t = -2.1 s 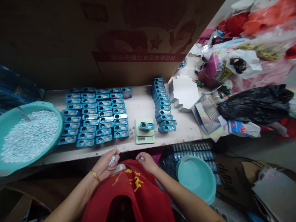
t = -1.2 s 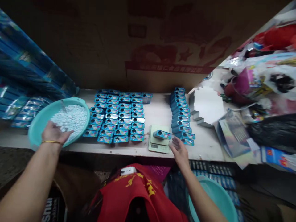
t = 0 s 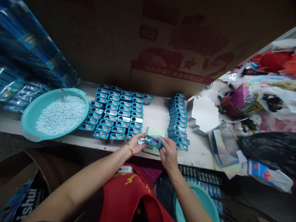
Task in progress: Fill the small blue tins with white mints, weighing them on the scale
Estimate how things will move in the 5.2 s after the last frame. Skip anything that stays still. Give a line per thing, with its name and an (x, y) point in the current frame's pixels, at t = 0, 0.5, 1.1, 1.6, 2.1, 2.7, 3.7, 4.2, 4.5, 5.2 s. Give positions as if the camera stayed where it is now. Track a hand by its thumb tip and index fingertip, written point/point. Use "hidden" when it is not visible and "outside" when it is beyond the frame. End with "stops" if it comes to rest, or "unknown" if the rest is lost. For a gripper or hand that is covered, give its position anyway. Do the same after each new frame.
small blue tin: (154, 142) (161, 138) stops
handful of white mints: (142, 141) (135, 148) (136, 168) (134, 165) (137, 160) (136, 162) (139, 167) (137, 161) (133, 160) (132, 158)
left hand: (144, 133)/(147, 134) (138, 142)/(141, 141) (139, 168)/(145, 162) (138, 164)/(143, 159) (139, 159)/(142, 155) (139, 162)/(143, 157) (144, 166)/(149, 162) (140, 158)/(144, 154) (137, 157)/(140, 154) (136, 154)/(138, 152)
right hand: (161, 147)/(158, 139) (163, 142)/(167, 136) (140, 169)/(136, 162) (139, 165)/(135, 162) (160, 141)/(157, 138) (156, 153)/(153, 145) (143, 165)/(141, 163) (162, 137)/(161, 134) (173, 152)/(174, 147) (171, 147)/(173, 142)

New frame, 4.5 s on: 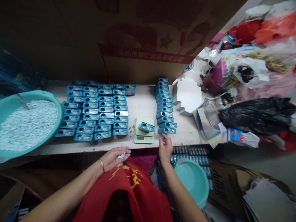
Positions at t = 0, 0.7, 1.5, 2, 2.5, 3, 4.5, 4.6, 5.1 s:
small blue tin: (147, 127) (147, 127) (134, 97) (131, 93) stops
small blue tin: (167, 131) (167, 131) (167, 131) (163, 129) (161, 131) (145, 126) stops
handful of white mints: (121, 156) (120, 154) (104, 157) (109, 155) (114, 156) (115, 158) (119, 157) stops
left hand: (125, 152)/(129, 148) (124, 150)/(127, 147) (108, 151)/(111, 148) (111, 149)/(115, 146) (118, 151)/(122, 148) (117, 149)/(123, 149) (122, 149)/(127, 151) stops
right hand: (161, 139)/(162, 134) (159, 135)/(160, 129) (138, 100)/(137, 94) (166, 124)/(165, 123) (164, 135)/(162, 133) (133, 145)/(129, 139) (149, 126)/(146, 124) (149, 127)/(146, 125) (142, 136)/(140, 134)

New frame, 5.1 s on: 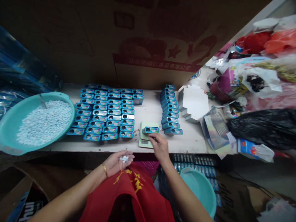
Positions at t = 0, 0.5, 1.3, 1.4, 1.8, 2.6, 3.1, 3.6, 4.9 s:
small blue tin: (151, 130) (151, 130) (151, 130) (151, 130) (151, 130) (151, 130) (151, 130) (151, 130) (140, 107)
handful of white mints: (124, 158) (124, 160) (125, 159) (125, 158) (125, 157) (128, 157) (124, 158) (124, 158) (112, 154)
left hand: (127, 151)/(131, 153) (127, 154)/(131, 155) (129, 153)/(132, 153) (130, 153)/(132, 152) (128, 149)/(132, 151) (131, 150)/(135, 151) (128, 152)/(132, 151) (127, 152)/(132, 151) (117, 148)/(120, 147)
right hand: (148, 139)/(145, 137) (164, 144)/(162, 141) (162, 135)/(161, 133) (158, 133)/(157, 130) (134, 157)/(130, 151) (146, 143)/(142, 141) (163, 135)/(162, 132) (154, 130)/(151, 127) (143, 109)/(142, 104)

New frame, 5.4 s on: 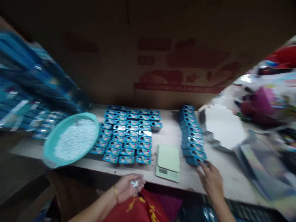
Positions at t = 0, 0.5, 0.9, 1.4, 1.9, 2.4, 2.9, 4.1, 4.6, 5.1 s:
small blue tin: (197, 162) (169, 162) (170, 159) stops
handful of white mints: (135, 183) (135, 192) (137, 191) (141, 200) (142, 198) (146, 193) (143, 193) hidden hidden (84, 146)
left hand: (138, 176)/(142, 177) (137, 183)/(141, 185) (141, 178)/(146, 182) (147, 188)/(151, 191) (148, 187)/(151, 191) (149, 182)/(153, 188) (146, 185)/(151, 186) (86, 149)/(86, 147) (92, 145)/(90, 144) (86, 142)/(87, 146)
right hand: (200, 169)/(199, 165) (172, 163)/(168, 162) (144, 195)/(141, 185) (143, 203)/(142, 199) (143, 203)/(142, 198) (174, 168)/(172, 165) (177, 174)/(173, 170) (172, 161)/(170, 157) (188, 189)/(184, 183) (170, 188)/(166, 184)

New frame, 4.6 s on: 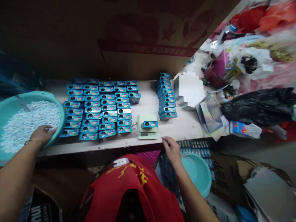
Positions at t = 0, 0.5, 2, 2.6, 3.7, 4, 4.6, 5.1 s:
small blue tin: (169, 115) (169, 115) (169, 115) (169, 115) (167, 115) (163, 121) (153, 124) (153, 124)
handful of white mints: hidden (41, 132) hidden (134, 155) (124, 155) (123, 156) hidden hidden
left hand: (59, 130)/(54, 130) (45, 127)/(47, 131) (139, 156)/(143, 148) (137, 152)/(138, 148) (128, 150)/(129, 147) (127, 151)/(128, 147) (133, 154)/(135, 151) (134, 158)/(138, 153)
right hand: (164, 141)/(161, 138) (151, 144)/(147, 143) (138, 157)/(134, 153) (147, 145)/(145, 135) (171, 118)/(169, 115) (169, 123)/(165, 121) (130, 157)/(127, 153) (131, 159)/(129, 158)

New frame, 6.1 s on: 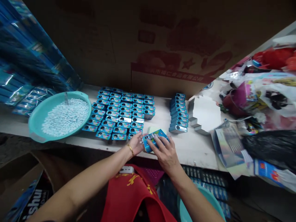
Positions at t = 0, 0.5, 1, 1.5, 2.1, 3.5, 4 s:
small blue tin: (155, 139) (155, 138) (160, 139) (163, 135) (163, 137) stops
handful of white mints: (141, 141) (144, 140) (147, 139) (141, 140) (130, 158) (131, 154) hidden
left hand: (143, 132)/(149, 134) (149, 133)/(153, 136) (153, 133)/(156, 134) (144, 135)/(146, 135) (134, 152)/(137, 153) (134, 147)/(136, 150) (82, 119)/(86, 118)
right hand: (154, 148)/(148, 141) (153, 150)/(146, 144) (160, 149)/(152, 142) (164, 140)/(168, 134) (160, 163)/(157, 161) (166, 151)/(170, 145) (160, 141)/(164, 135)

